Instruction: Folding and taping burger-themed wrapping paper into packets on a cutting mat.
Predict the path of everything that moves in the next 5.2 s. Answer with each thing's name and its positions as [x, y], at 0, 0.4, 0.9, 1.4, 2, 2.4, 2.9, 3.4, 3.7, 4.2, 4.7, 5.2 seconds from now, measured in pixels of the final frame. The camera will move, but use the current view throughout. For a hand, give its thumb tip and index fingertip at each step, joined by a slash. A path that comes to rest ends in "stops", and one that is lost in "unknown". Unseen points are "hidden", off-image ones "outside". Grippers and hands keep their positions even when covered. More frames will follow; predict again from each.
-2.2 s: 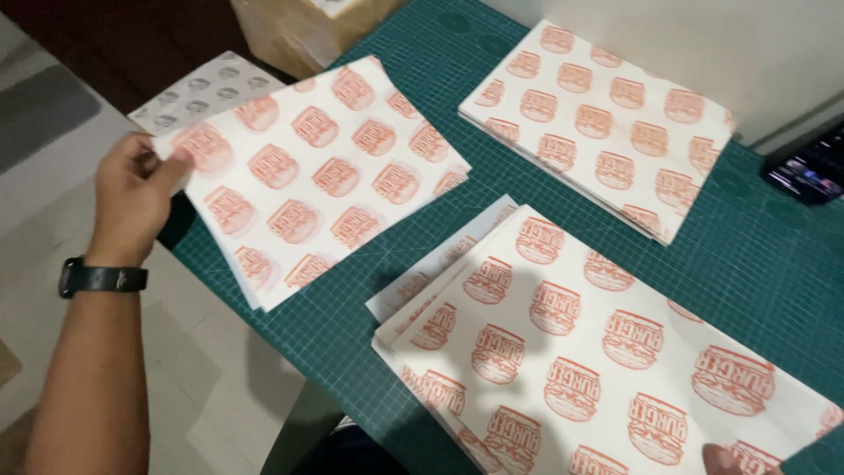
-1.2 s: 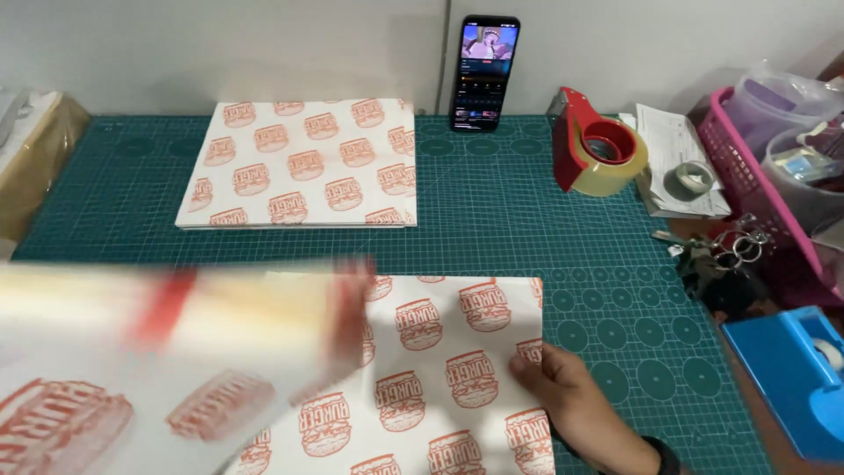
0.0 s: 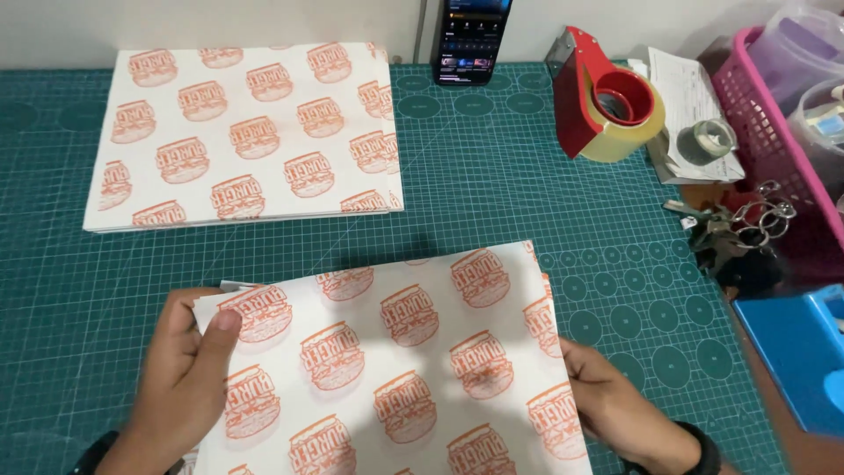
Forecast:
bunch of burger-print wrapping sheets: [389, 376] [387, 381] [389, 370] [415, 347] [727, 219] [827, 253] [778, 257] [814, 240] [770, 272] [796, 271] stops
left hand: [229, 316]/[229, 305] [233, 323]/[234, 312] [236, 317]/[242, 306] [234, 342]/[212, 269] [523, 161]/[526, 117] [645, 152]/[641, 106] [621, 163]/[606, 125] [645, 146]/[645, 111] [607, 173]/[620, 156] [637, 170]/[638, 140] [622, 188]/[611, 155] [618, 188]/[607, 152]
right hand: [525, 383]/[495, 349] [528, 381]/[499, 353] [524, 370]/[494, 335] [559, 349]/[524, 326] outside/[820, 380] outside outside outside outside outside outside outside

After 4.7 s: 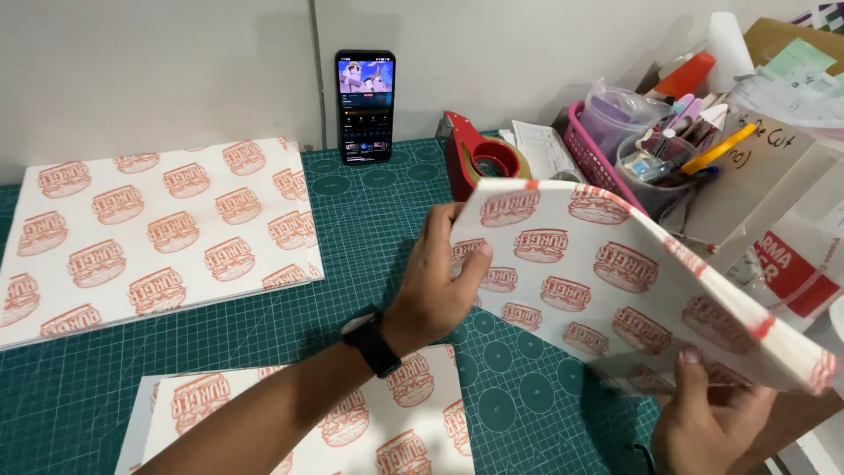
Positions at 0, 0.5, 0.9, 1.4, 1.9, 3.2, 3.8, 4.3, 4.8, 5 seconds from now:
bunch of burger-print wrapping sheets: [613, 284] [617, 287] [619, 283] [617, 285] [619, 284] [608, 290] [609, 281] [605, 280] [584, 334] [598, 321]
left hand: [483, 246]/[473, 221] [480, 246]/[470, 219] [487, 240]/[485, 217] [488, 245]/[480, 222] [489, 252]/[484, 224] [470, 254]/[467, 238] [470, 252]/[471, 235] [470, 250]/[466, 228] [471, 271]/[455, 237] [473, 231]/[469, 211]
right hand: [689, 348]/[747, 336] [693, 351]/[746, 335] [700, 352]/[747, 321] [708, 348]/[742, 331] [698, 346]/[727, 331] [671, 338]/[717, 329] [675, 355]/[730, 327] [682, 351]/[720, 330] [668, 377]/[701, 348] [716, 365]/[720, 343]

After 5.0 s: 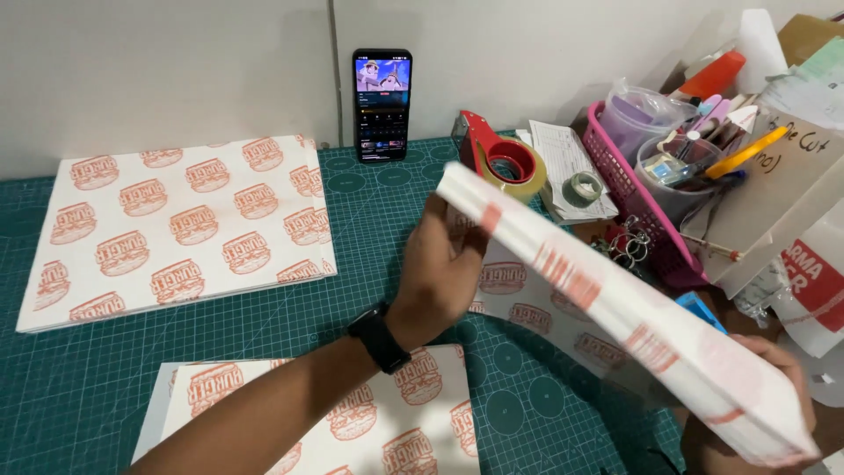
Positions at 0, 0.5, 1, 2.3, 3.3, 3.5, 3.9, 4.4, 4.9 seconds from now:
bunch of burger-print wrapping sheets: [613, 323] [632, 283] [621, 287] [622, 288] [602, 266] [547, 204] [226, 191] [189, 200] [196, 220]
left hand: [486, 229]/[483, 208] [473, 249]/[466, 244] [459, 261]/[452, 247] [463, 256]/[457, 246] [447, 233]/[432, 226] [373, 202]/[357, 188] [68, 198]/[60, 177] [60, 212]/[54, 206] [54, 222]/[20, 199]
right hand: [738, 374]/[743, 351] [712, 356]/[735, 357] [689, 360]/[751, 336] [689, 366]/[728, 345] [663, 359]/[735, 364] [697, 288]/[681, 311] [352, 157]/[370, 158] [275, 169]/[275, 157] [279, 186]/[281, 175]

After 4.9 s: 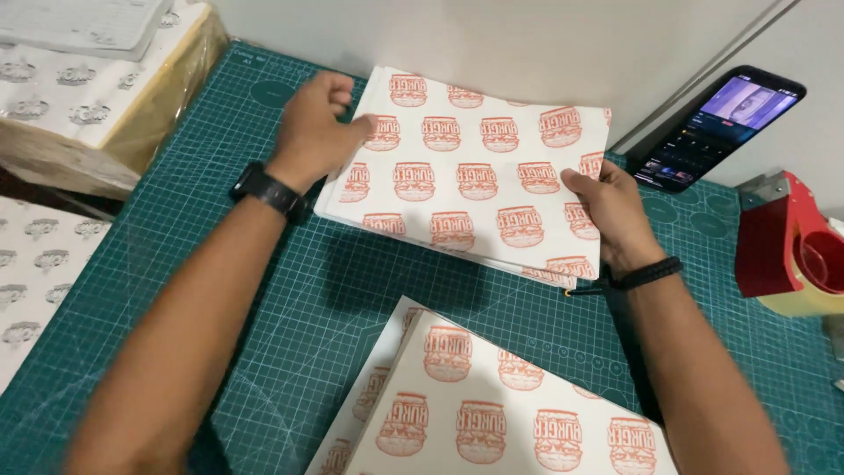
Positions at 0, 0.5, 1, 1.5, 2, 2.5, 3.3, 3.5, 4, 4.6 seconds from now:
left hand: [374, 128]/[356, 96] [341, 233]/[328, 161] [347, 234]/[342, 173] [343, 220]/[349, 194] [338, 219]/[346, 188] [341, 221]/[351, 195] [341, 225]/[350, 200] [342, 227]/[351, 199] [344, 224]/[351, 197] [343, 215]/[353, 190]
right hand: [563, 175]/[564, 162] [564, 175]/[566, 162] [567, 170]/[568, 158] [563, 167]/[563, 156] [565, 166]/[564, 157] [562, 168]/[564, 158] [574, 163]/[576, 158] [614, 150]/[628, 138] [499, 275]/[512, 229] [512, 255]/[517, 236]

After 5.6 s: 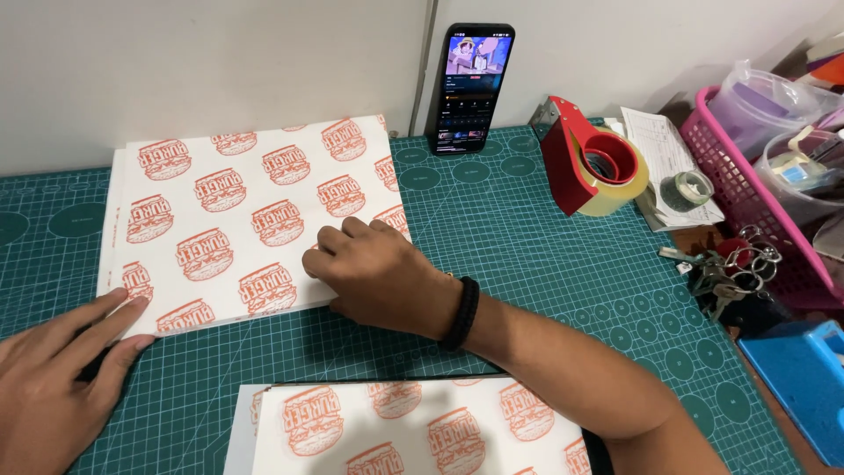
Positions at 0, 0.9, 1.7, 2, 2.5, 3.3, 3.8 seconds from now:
left hand: [145, 335]/[139, 303] [146, 334]/[139, 302] [148, 336]/[141, 306] [151, 339]/[145, 322] stops
right hand: [344, 291]/[332, 272] [347, 288]/[334, 274] [347, 299]/[331, 273] [346, 296]/[331, 273] [346, 301]/[330, 274] [348, 305]/[330, 280] [344, 319]/[324, 281]

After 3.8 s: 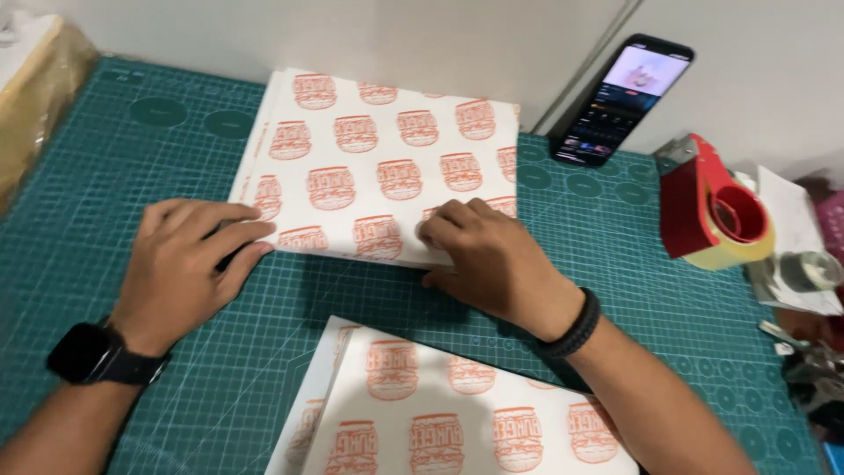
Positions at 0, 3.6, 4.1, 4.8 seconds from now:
left hand: [265, 242]/[268, 233] [267, 256]/[285, 235] [270, 259]/[284, 235] [290, 288]/[303, 264]

